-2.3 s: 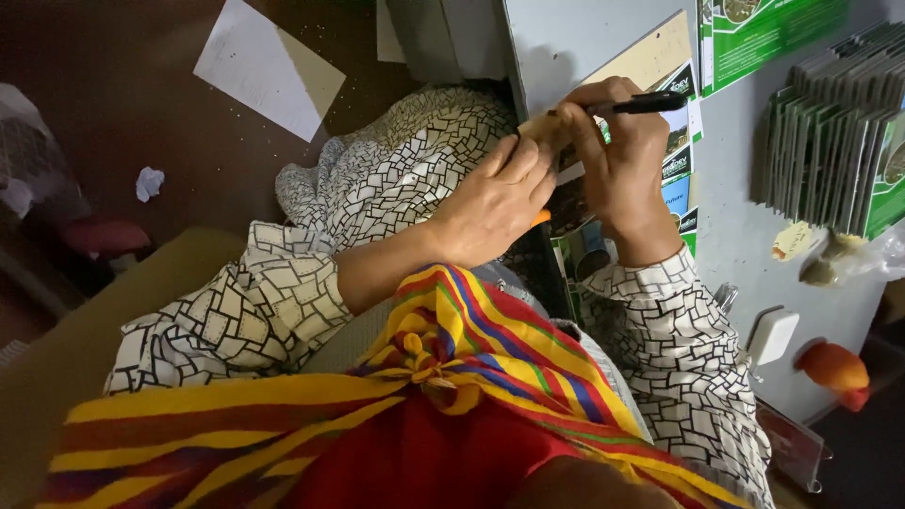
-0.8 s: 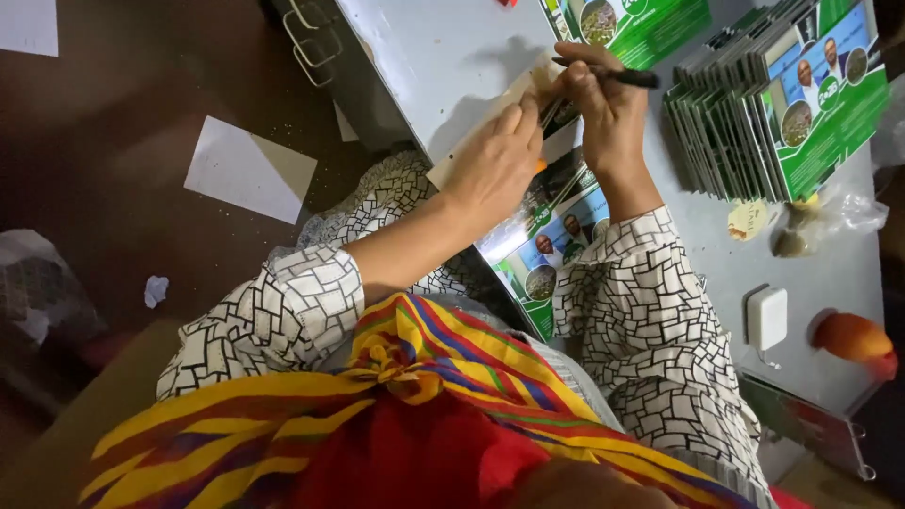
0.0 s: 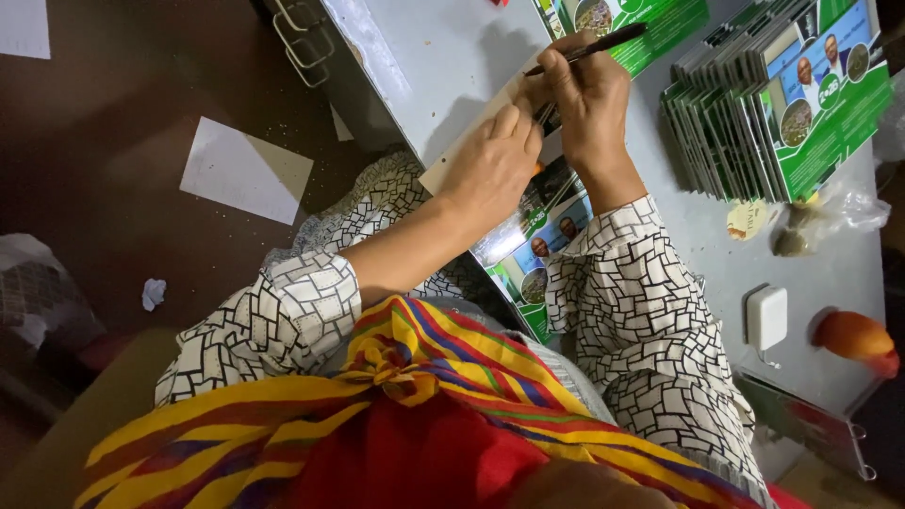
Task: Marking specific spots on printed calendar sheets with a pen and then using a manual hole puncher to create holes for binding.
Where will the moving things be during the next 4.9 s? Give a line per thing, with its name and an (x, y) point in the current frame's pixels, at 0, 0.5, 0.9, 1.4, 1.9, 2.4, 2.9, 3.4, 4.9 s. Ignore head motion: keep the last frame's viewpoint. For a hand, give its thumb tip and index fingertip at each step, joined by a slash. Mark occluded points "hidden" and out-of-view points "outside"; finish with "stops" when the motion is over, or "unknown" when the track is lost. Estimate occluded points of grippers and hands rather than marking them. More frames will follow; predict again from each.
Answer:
black pen: (585, 49) (569, 49) (565, 43) (668, 73) (655, 203) (674, 231) (666, 240) stops
tan cardboard template strip: (478, 130) (475, 130) (477, 130) (500, 107) (493, 124) (429, 82) (420, 56) stops
November calendar sheets with tree photo: (539, 138) (539, 138) (539, 138) (539, 138) (539, 138) (539, 138) (539, 138) (524, 158) (599, 282)
left hand: (534, 164)/(533, 119) (527, 168)/(526, 132) (522, 163)/(521, 133) (511, 148)/(527, 125) (431, 193)/(418, 179) (361, 136)/(359, 132) (374, 135)/(340, 89) (422, 187)/(416, 163) (567, 268)/(584, 261)
right hand: (548, 54)/(544, 59) (533, 58)/(532, 64) (531, 60)/(531, 66) (638, 63)/(618, 57) (658, 235)/(661, 233) (694, 268)/(698, 251) (567, 310)/(578, 288) (518, 313)/(517, 287) (583, 274)/(607, 275)

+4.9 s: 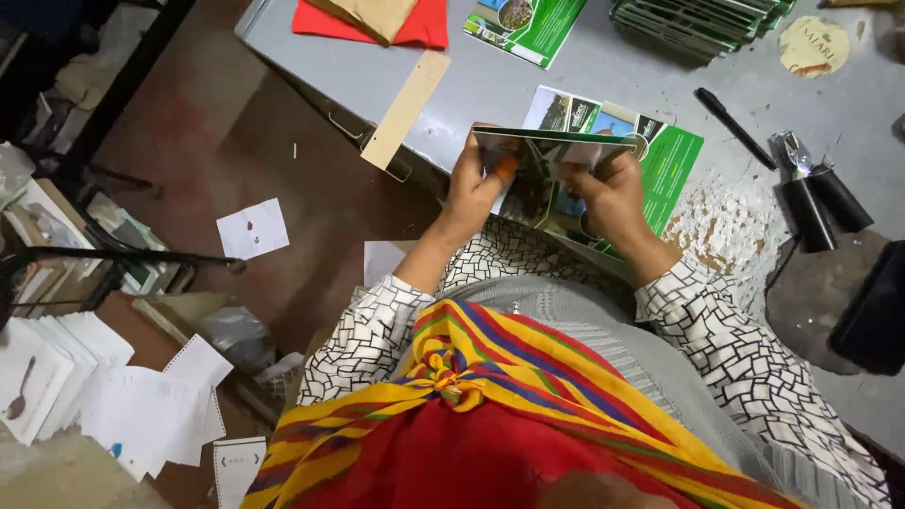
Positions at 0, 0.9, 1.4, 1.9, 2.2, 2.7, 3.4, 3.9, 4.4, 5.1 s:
black-handled hole puncher: (812, 194) (812, 194) (812, 194) (812, 194) (812, 194) (783, 167) (425, 257) (396, 263) stops
November calendar sheets with tree photo: (552, 158) (535, 176) (558, 147) (558, 157) (553, 151) (430, 152) (332, 186) (324, 198) (325, 202) (328, 205)
left hand: (513, 158)/(512, 143) (484, 174)/(504, 142) (486, 155)/(480, 142) (500, 186)/(501, 170) (500, 181)/(478, 208) (419, 193)/(415, 184) (352, 229)/(346, 218) (348, 238)/(342, 230) stops
right hand: (563, 169)/(578, 157) (539, 198)/(540, 172) (601, 160)/(614, 136) (590, 165)/(605, 155) (598, 164)/(614, 137) (765, 189)/(796, 164) (441, 287)/(440, 268) (405, 288)/(412, 273) stops

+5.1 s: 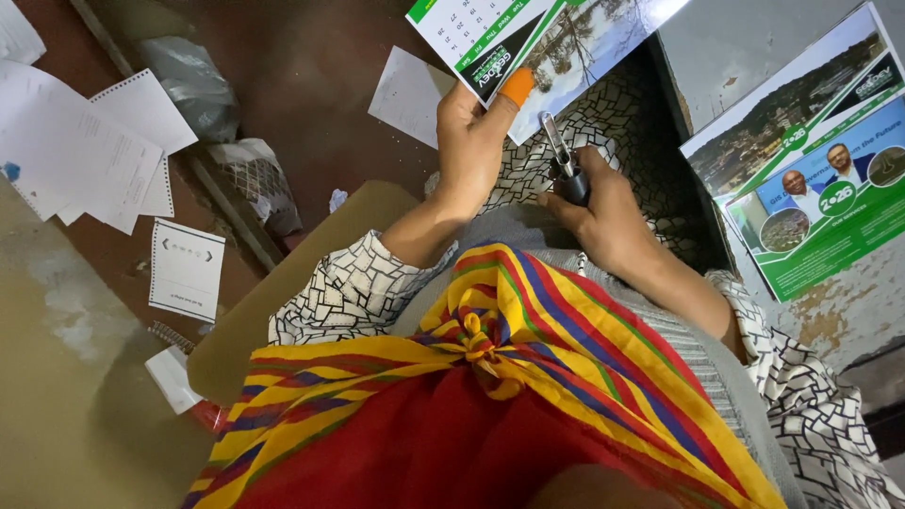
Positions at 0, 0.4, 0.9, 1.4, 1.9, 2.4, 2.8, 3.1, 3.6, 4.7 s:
black-handled hole puncher: (564, 161) (564, 162) (564, 159) (791, 100) (823, 133) (747, 146) (672, 151) (595, 170) (584, 162) (585, 156)
November calendar sheets with tree photo: (554, 25) (552, 30) (567, 20) outside (679, 56) (564, 62) (482, 38) (469, 39) stops
left hand: (523, 86)/(516, 59) (523, 86)/(517, 63) (526, 87)/(517, 60) (486, 50)/(491, 14) (517, 93)/(526, 67) (551, 169)/(543, 120) (543, 130)/(537, 127) (525, 133)/(533, 111) (526, 122)/(532, 109) (523, 123)/(520, 98)
right hand: (542, 195)/(564, 186) (542, 192)/(569, 188) (548, 191)/(562, 183) (687, 133)/(735, 88) (721, 182)/(722, 113) (661, 191)/(654, 122) (584, 192)/(607, 158) (557, 208)/(572, 187) (547, 204)/(557, 181) (550, 199)/(556, 177)

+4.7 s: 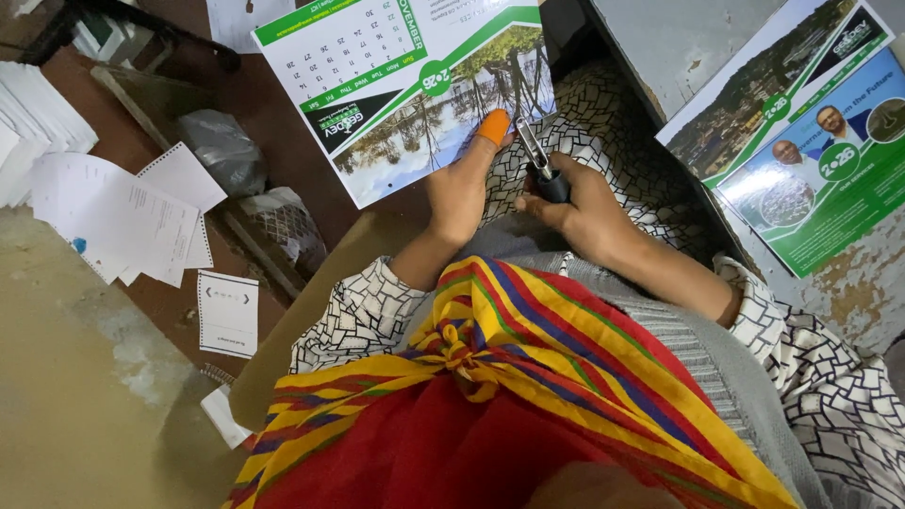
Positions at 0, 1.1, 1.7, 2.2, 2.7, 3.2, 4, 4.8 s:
black-handled hole puncher: (542, 165) (543, 164) (542, 163) (741, 194) (869, 256) outside outside outside
November calendar sheets with tree photo: (413, 79) (408, 80) (405, 72) (573, 20) outside outside stops
May calendar sheets with town photo: (771, 88) (771, 88) (771, 88) (771, 88) (771, 88) (783, 93) outside (829, 174)
left hand: (495, 141)/(490, 118) (497, 144)/(487, 121) (488, 141)/(478, 126) (541, 129)/(559, 68) outside (718, 119)/(692, 122) (778, 148)/(799, 103) (870, 170)/(886, 166)
right hand: (527, 209)/(531, 187) (527, 206)/(531, 188) (521, 206)/(531, 183) (690, 219)/(705, 198) (799, 275)/(795, 240) outside outside (850, 191)/(902, 185)

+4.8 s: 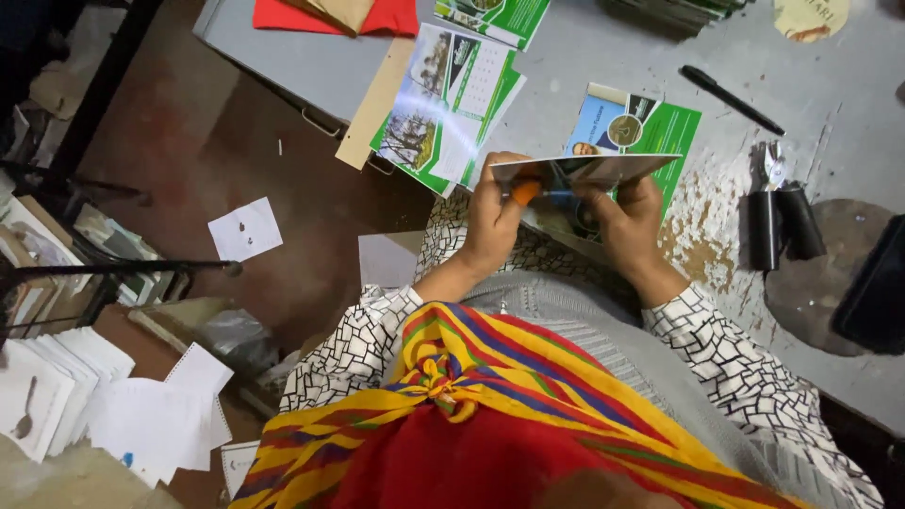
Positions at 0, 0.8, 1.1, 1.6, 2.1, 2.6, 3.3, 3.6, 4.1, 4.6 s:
black-handled hole puncher: (776, 209) (776, 209) (776, 209) (776, 209) (565, 238) (419, 258) (377, 264) stops
May calendar sheets with town photo: (583, 181) (564, 212) (560, 246) (547, 218) (437, 144) (325, 193) (329, 207) stops
left hand: (532, 180)/(532, 175) (517, 243)/(503, 207) (541, 268)/(559, 221) (524, 251)/(520, 199) (418, 215)/(394, 183) (322, 243)/(296, 227) (319, 247)/(297, 236) stops
right hand: (574, 190)/(595, 173) (623, 212)/(620, 185) (639, 226)/(593, 193) (658, 176)/(684, 132) (734, 259)/(723, 213) (429, 290)/(425, 267) (381, 292)/(386, 279) stops

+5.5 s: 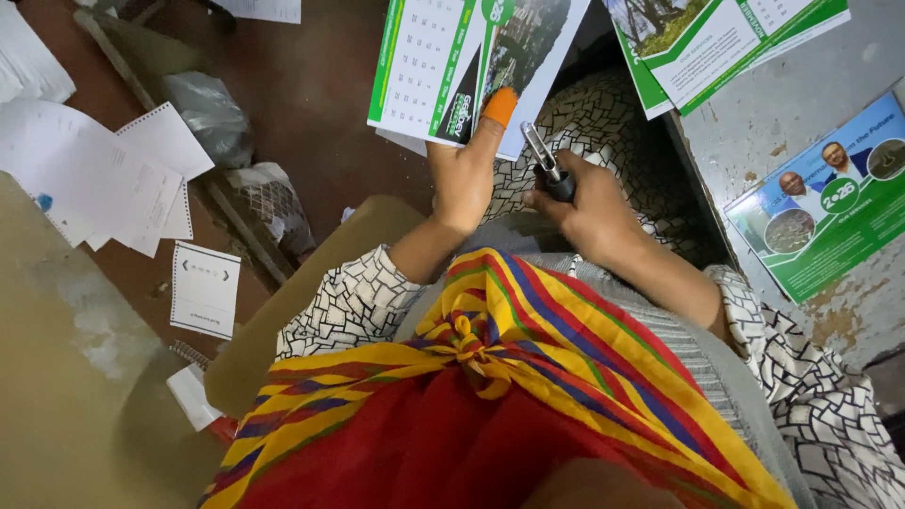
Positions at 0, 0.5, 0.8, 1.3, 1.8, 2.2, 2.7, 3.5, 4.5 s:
black-handled hole puncher: (547, 165) (566, 165) (732, 108) (720, 144) (653, 153) (583, 191) (568, 176) stops
May calendar sheets with town photo: (478, 45) (480, 0) (514, 43) (558, 58) (501, 62) (440, 52) (438, 57) (441, 62) (427, 53)
left hand: (506, 107)/(462, 71) (484, 68)/(463, 36) (471, 114)/(467, 60) (398, 224)/(486, 102) (539, 162)/(547, 130) (505, 153)/(504, 117) (495, 171)/(492, 140) (501, 162)/(499, 142) (485, 167)/(470, 140)
right hand: (525, 197)/(547, 166) (548, 202)/(560, 173) (642, 151)/(672, 99) (663, 189)/(646, 129) (598, 183)/(597, 131) (555, 228)/(569, 211) (541, 215)/(553, 194) (542, 212)/(547, 196) (545, 207)/(553, 201)

